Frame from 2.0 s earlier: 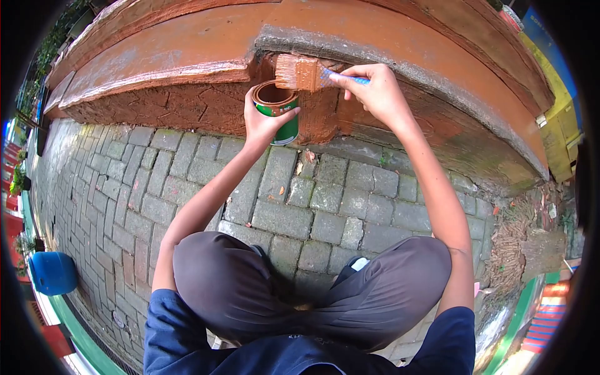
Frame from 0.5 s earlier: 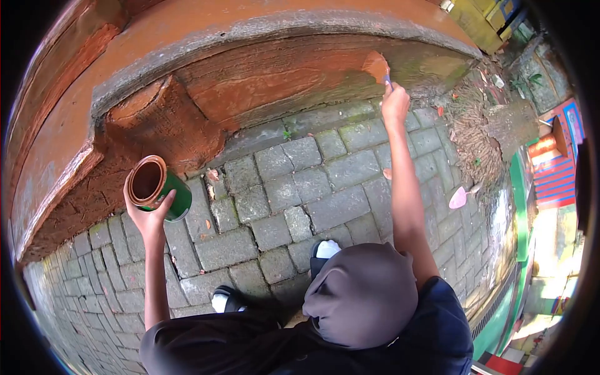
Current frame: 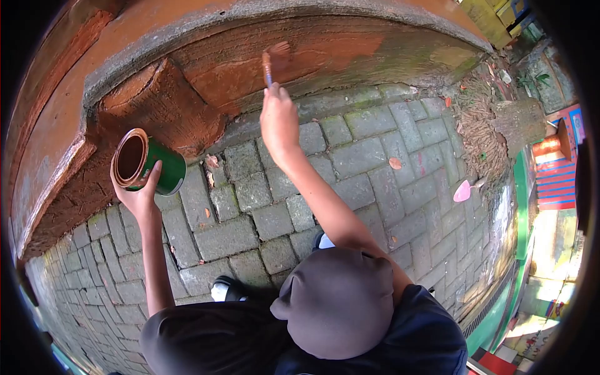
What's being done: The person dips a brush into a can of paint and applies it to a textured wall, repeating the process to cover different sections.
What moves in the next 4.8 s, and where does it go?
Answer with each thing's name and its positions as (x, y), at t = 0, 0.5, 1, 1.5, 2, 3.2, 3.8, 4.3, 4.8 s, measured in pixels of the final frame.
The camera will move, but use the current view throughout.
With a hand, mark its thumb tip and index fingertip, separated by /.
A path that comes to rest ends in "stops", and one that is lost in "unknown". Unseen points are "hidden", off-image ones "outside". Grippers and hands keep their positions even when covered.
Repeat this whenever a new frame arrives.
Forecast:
green paint can: (148, 163) (142, 172) (146, 174) (136, 176) (125, 187) (124, 193) (116, 194) (112, 206) (99, 221)
paintbrush with blue handle: (270, 65) (277, 80) (364, 78) (230, 121) (261, 104) (267, 102) (324, 54) (171, 78) (384, 49)
left hand: (157, 165)/(124, 151) (154, 175)/(117, 158) (157, 179)/(119, 160) (150, 181)/(113, 166) (137, 189)/(104, 180) (139, 195)/(103, 186) (131, 198)/(94, 187) (130, 210)/(89, 196) (116, 222)/(76, 210)
right hand: (269, 91)/(273, 90) (295, 95)/(297, 89) (359, 86)/(359, 89) (234, 138)/(238, 135) (280, 110)/(285, 106) (282, 112)/(280, 105) (324, 69)/(324, 66) (194, 104)/(195, 86) (390, 66)/(391, 63)

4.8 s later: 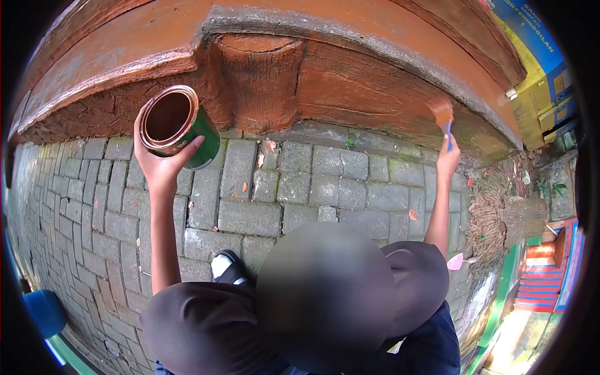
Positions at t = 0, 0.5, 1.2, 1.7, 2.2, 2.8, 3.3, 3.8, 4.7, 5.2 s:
green paint can: (179, 127) (173, 126) (156, 135) stops
paintbrush with blue handle: (445, 120) (365, 97) (271, 102) (265, 95) (249, 108) (269, 84) (311, 123) (275, 107) (300, 116) (255, 101)
left hand: (200, 138)/(157, 102) (193, 134)/(153, 104) (173, 142)/(138, 118) (173, 140)/(140, 119) stops
right hand: (445, 134)/(446, 132) (368, 115)/(368, 109) (280, 133)/(283, 119) (267, 109)/(262, 125) (253, 122)/(255, 138) (274, 104)/(278, 119) (315, 134)/(325, 141) (286, 118)/(299, 124) (301, 127)/(308, 138) (260, 115)/(269, 121)

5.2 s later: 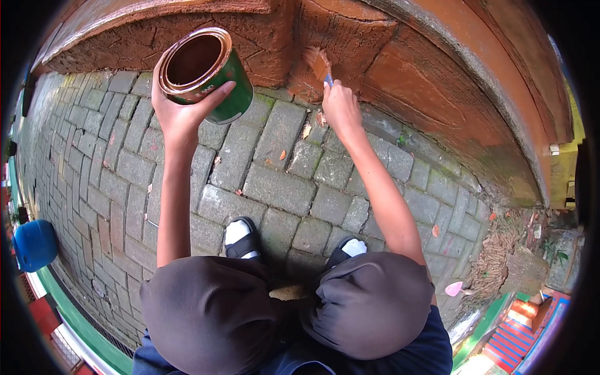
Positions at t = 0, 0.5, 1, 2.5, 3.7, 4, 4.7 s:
green paint can: (205, 74) (193, 79) (190, 79) (345, 81) (368, 149) (368, 157) (368, 154)
paintbrush with blue handle: (322, 67) (359, 86) (346, 61) (504, 107) (387, 143) (381, 152) (404, 147)
left hand: (228, 87)/(191, 51) (221, 91)/(174, 54) (217, 90)/(172, 55) (356, 128)/(344, 23) (369, 194)/(366, 110) stops
right hand: (326, 85)/(332, 93) (361, 98)/(368, 103) (357, 81)/(368, 92) (522, 144)/(501, 148) (398, 151)/(413, 139) (392, 162)/(405, 149) (421, 152)/(438, 143)

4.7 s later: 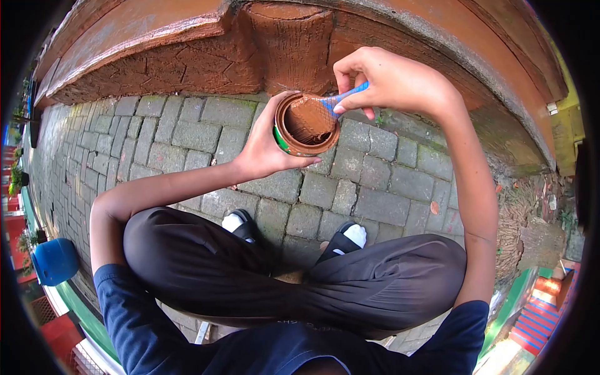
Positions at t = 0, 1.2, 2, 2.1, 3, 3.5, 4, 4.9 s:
green paint can: (307, 126) (294, 97) (297, 106) (299, 107) (307, 101) (303, 122) (309, 126) (329, 126)
paintbrush with blue handle: (323, 110) (341, 55) (353, 44) (354, 46) (365, 33) (381, 41) (446, 78) (482, 108)
left hand: (317, 162)/(297, 93) (318, 116)/(281, 63) (320, 119)/(286, 74) (322, 119)/(287, 75) (328, 111)/(297, 72) (322, 137)/(291, 90) (326, 148)/(301, 94) (343, 157)/(323, 94)
right hand: (340, 110)/(360, 99) (374, 55)/(392, 53) (380, 50)/(398, 50) (382, 52)/(399, 51) (385, 42)/(397, 45) (396, 54)/(409, 63) (456, 94)/(461, 100) (478, 113)/(478, 115)

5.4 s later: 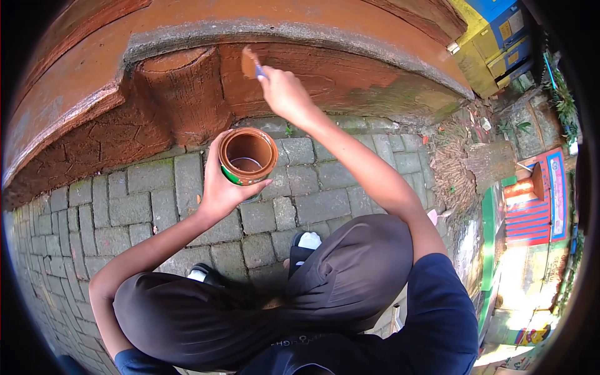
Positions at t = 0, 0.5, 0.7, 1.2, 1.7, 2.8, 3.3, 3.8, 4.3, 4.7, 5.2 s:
green paint can: (247, 159) (238, 163) (247, 166) (262, 164) (250, 171) (263, 172) (251, 174) (219, 163) (173, 160) (185, 150) (168, 153)
paintbrush with blue handle: (253, 66) (306, 62) (355, 70) (371, 78) (285, 72) (310, 67) (287, 68) (395, 103) (359, 93) (288, 88) (341, 73)
left hand: (268, 181)/(232, 131) (258, 190)/(222, 134) (264, 193)/(230, 135) (278, 194)/(245, 134) (267, 201)/(233, 140) (276, 203)/(250, 142) (267, 204)/(236, 145) (243, 191)/(196, 133) (194, 176)/(146, 141) (208, 168)/(155, 129) (190, 168)/(138, 133)
right hand: (264, 77)/(266, 79) (322, 75)/(327, 78) (365, 85)/(369, 91) (367, 85)/(368, 96) (301, 86)/(309, 95) (312, 78)/(320, 91) (301, 82)/(311, 93) (395, 110)/(399, 120) (354, 103)/(356, 113) (298, 99)/(304, 108) (342, 91)/(341, 100)

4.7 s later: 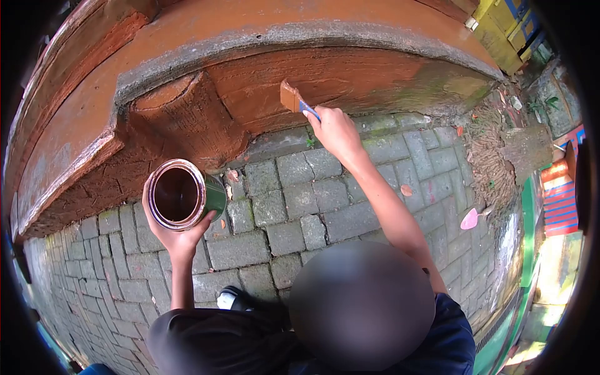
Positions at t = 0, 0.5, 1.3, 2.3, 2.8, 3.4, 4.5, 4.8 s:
green paint can: (185, 195) (168, 200) (153, 219) (140, 229) (140, 228) (136, 230) (148, 226) (142, 229)
paintbrush with blue handle: (295, 100) (353, 73) (237, 117) (215, 159) (252, 160) (218, 164) (255, 135) (228, 144)
left hand: (211, 212)/(151, 178) (193, 212)/(135, 184) (178, 221)/(129, 207) (165, 232)/(119, 220) (164, 231)/(119, 220) (161, 234)/(116, 224) (168, 233)/(123, 219) (163, 235)/(118, 224)
right hand: (308, 112)/(318, 121) (359, 94)/(360, 105) (267, 134)/(281, 133) (219, 171)/(230, 185) (256, 169)/(272, 174) (229, 171)/(245, 168) (257, 147)/(260, 146) (232, 154)/(237, 155)

